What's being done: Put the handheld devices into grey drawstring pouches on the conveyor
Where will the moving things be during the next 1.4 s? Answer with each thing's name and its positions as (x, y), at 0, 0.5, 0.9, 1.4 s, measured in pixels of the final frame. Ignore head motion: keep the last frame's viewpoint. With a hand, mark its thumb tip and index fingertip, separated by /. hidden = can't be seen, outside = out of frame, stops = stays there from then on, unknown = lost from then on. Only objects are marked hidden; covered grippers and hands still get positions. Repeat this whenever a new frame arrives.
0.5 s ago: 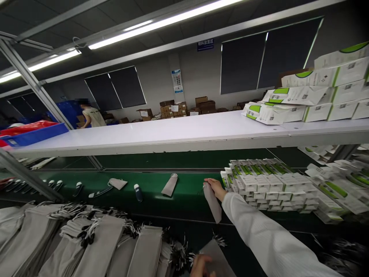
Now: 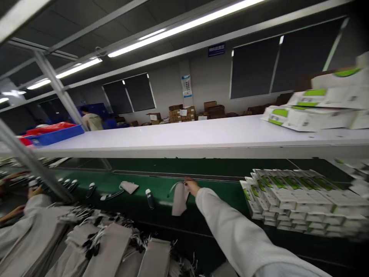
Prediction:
grey drawstring pouch: (180, 199) (212, 185) stops
stack of white and green boxes: (326, 102) (326, 102) (326, 102) outside
white and green box: (285, 118) (285, 118) (285, 114) (270, 104)

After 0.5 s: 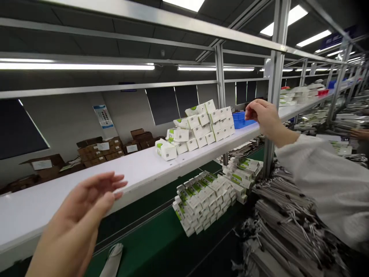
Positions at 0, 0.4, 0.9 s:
white and green box: (165, 150) (166, 151) (156, 145)
left hand: (113, 190)/(113, 178) (179, 153)/(173, 141) (174, 145)/(164, 145)
right hand: (245, 109)/(240, 113) (238, 111)/(235, 114) (233, 115)/(228, 120)

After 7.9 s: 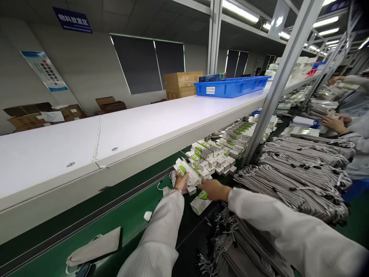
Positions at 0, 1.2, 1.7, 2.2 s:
blue and white handheld device: hidden (181, 208) (170, 232) outside
right hand: (208, 195)/(200, 189) (206, 196)/(203, 197) (199, 152)/(202, 150) (195, 185)/(193, 177)

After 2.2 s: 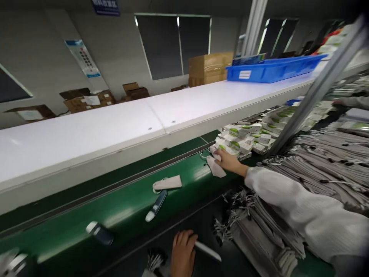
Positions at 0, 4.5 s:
left hand: (189, 255)/(199, 242) outside
right hand: (218, 164)/(217, 158) outside

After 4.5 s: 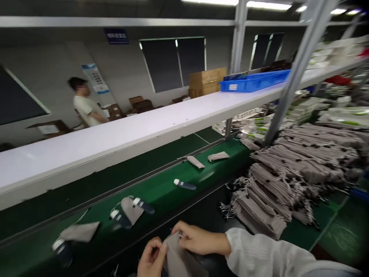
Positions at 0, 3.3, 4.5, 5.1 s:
grey drawstring pouch: (180, 258) (238, 176) stops
grey drawstring pouch: hidden outside (197, 254) (199, 245)
left hand: (154, 242)/(153, 251) (170, 267)/(170, 273) (178, 268)/(178, 258) (179, 251)/(180, 255)
right hand: (180, 242)/(176, 238) (173, 254)/(176, 259) (192, 243)/(197, 258) (203, 220)/(204, 227)

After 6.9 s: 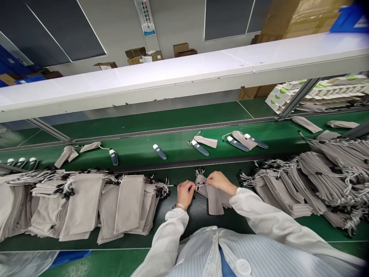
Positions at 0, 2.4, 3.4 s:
grey drawstring pouch: (214, 199) (274, 127) (274, 127)
blue and white handheld device: (238, 144) (249, 136) (214, 184)
blue and white handheld device: (200, 148) (200, 148) (216, 153)
right hand: (208, 182)/(208, 185) (245, 140)/(246, 137) (213, 148)/(216, 141)

